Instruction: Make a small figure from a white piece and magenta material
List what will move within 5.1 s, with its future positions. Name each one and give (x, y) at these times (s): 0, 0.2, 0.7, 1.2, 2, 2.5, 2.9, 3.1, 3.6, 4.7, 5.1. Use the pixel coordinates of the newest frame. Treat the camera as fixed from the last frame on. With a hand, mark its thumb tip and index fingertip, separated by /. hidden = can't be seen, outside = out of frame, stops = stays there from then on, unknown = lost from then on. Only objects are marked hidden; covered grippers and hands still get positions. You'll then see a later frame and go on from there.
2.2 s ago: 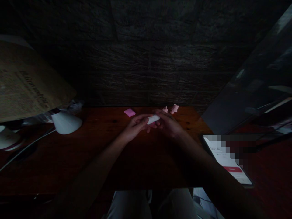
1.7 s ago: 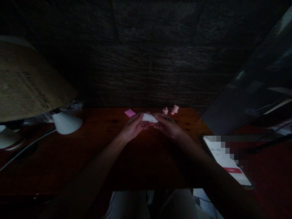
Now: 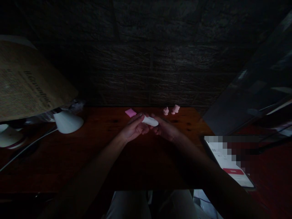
white clay piece: (150, 121) (149, 121) (147, 118) (146, 118) (147, 119) (147, 122) (147, 120) (147, 120) (147, 120) (145, 122) (144, 123)
left hand: (145, 116)/(149, 117) (143, 115)/(148, 116) (143, 112)/(145, 114) (140, 108)/(149, 113) (139, 108)/(150, 113) (144, 116)/(147, 119) (144, 112)/(148, 118) (144, 112)/(150, 118) (144, 112)/(155, 123) (146, 119)/(152, 122) (143, 113)/(152, 123)
right hand: (150, 114)/(148, 121) (150, 112)/(148, 121) (150, 113)/(147, 121) (151, 116)/(148, 125) (151, 115)/(148, 126) (150, 117)/(148, 127) (151, 117)/(148, 126) (151, 117)/(148, 125) (151, 116)/(145, 124) (149, 119)/(146, 127) (148, 120)/(142, 124)

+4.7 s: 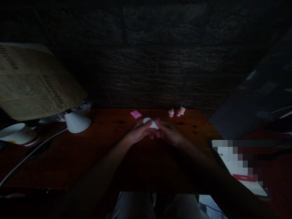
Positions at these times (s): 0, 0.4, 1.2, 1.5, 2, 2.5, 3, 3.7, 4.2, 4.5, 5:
white clay piece: (151, 123) (150, 125) (152, 124) (152, 123) (153, 123) (153, 123) (152, 121) (153, 120) (155, 118) stops
left hand: (152, 121)/(158, 124) (149, 115)/(158, 125) (147, 112)/(161, 120) (146, 111)/(161, 120) (150, 117)/(158, 122) (150, 111)/(158, 123) (151, 113)/(157, 116) (150, 112)/(156, 114) (151, 115)/(152, 113) stops
right hand: (155, 121)/(152, 129) (155, 122)/(148, 126) (157, 121)/(149, 124) (157, 121)/(152, 128) (158, 119)/(151, 125) (158, 118)/(152, 125) (158, 117)/(152, 122) (158, 117)/(154, 120) (154, 121)/(155, 116) (154, 121)/(153, 118) (153, 123)/(153, 115)

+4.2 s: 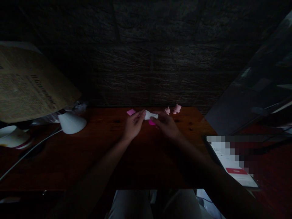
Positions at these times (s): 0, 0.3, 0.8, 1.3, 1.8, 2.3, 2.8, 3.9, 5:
white clay piece: (151, 116) (151, 116) (149, 115) (151, 113) (151, 113) (151, 116) (151, 118) (153, 124) (153, 125)
left hand: (147, 113)/(147, 111) (148, 115)/(148, 111) (148, 114)/(148, 111) (150, 114)/(150, 111) (151, 116)/(146, 107) (154, 121)/(152, 116) (156, 122)/(153, 118) (153, 124)/(157, 124) (156, 125)/(157, 122)

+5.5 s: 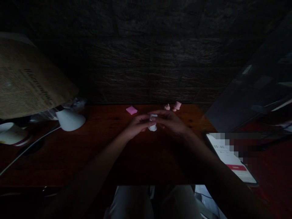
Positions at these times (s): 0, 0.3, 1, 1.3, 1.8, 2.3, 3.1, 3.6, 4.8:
white clay piece: (153, 123) (153, 124) (157, 122) (156, 125) (157, 124) (156, 124) (155, 113) (152, 114) (154, 116)
left hand: (155, 123)/(155, 120) (156, 123)/(155, 121) (155, 127)/(158, 115) (156, 126)/(160, 117) (157, 126)/(160, 122) (159, 129)/(162, 124) (152, 117)/(151, 109) (149, 112)/(149, 110) (152, 115)/(150, 108)
right hand: (151, 120)/(148, 115) (151, 120)/(149, 117) (156, 112)/(154, 113) (154, 114)/(150, 113) (154, 114)/(150, 114) (153, 113)/(150, 114) (156, 109)/(156, 108) (149, 118)/(148, 113) (151, 116)/(149, 113)

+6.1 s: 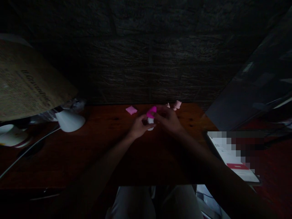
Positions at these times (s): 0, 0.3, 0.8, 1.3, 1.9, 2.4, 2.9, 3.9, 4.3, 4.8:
white clay piece: (151, 123) (150, 124) (150, 126) (150, 127) (150, 123) (147, 117) (150, 116) (151, 116) (152, 116) (149, 119)
magenta clay cone: (151, 112) (151, 113) (149, 115) (148, 117) (147, 114) (141, 108) stops
left hand: (156, 125)/(152, 120) (153, 126)/(153, 122) (153, 126)/(152, 123) (153, 127)/(152, 124) (151, 122)/(148, 114) (147, 114)/(143, 109) (143, 109)/(143, 107) (143, 106)/(142, 107) (145, 109)/(144, 108) (144, 108)/(144, 103)
right hand: (151, 113)/(151, 109) (151, 114)/(150, 111) (150, 117)/(147, 113) (148, 121)/(146, 114) (153, 112)/(151, 108) (151, 115)/(150, 112) (149, 119)/(148, 116) (148, 118)/(148, 114) (148, 118)/(147, 115) (146, 118)/(145, 117)

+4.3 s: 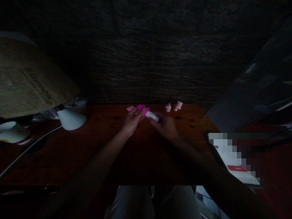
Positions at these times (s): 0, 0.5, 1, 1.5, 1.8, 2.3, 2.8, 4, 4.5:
white clay piece: (152, 116) (150, 119) (149, 123) (149, 123) (149, 123) (150, 122) (150, 121) (154, 123) (146, 116)
magenta clay cone: (143, 111) (144, 109) (149, 114) (150, 113) (150, 113) (150, 113) (151, 111) (161, 109) (159, 109)
left hand: (146, 109)/(145, 108) (145, 108)/(145, 104) (150, 116)/(150, 109) (151, 116)/(150, 110) (151, 116)/(150, 110) (151, 122)/(149, 115) (151, 121)/(150, 119) (158, 121)/(158, 120) (150, 118)/(147, 110)
right hand: (149, 119)/(148, 115) (147, 119)/(146, 117) (148, 123)/(148, 121) (148, 124)/(148, 121) (147, 124)/(149, 121) (148, 122)/(148, 120) (149, 125)/(148, 118) (159, 105)/(158, 109) (158, 108)/(156, 107)

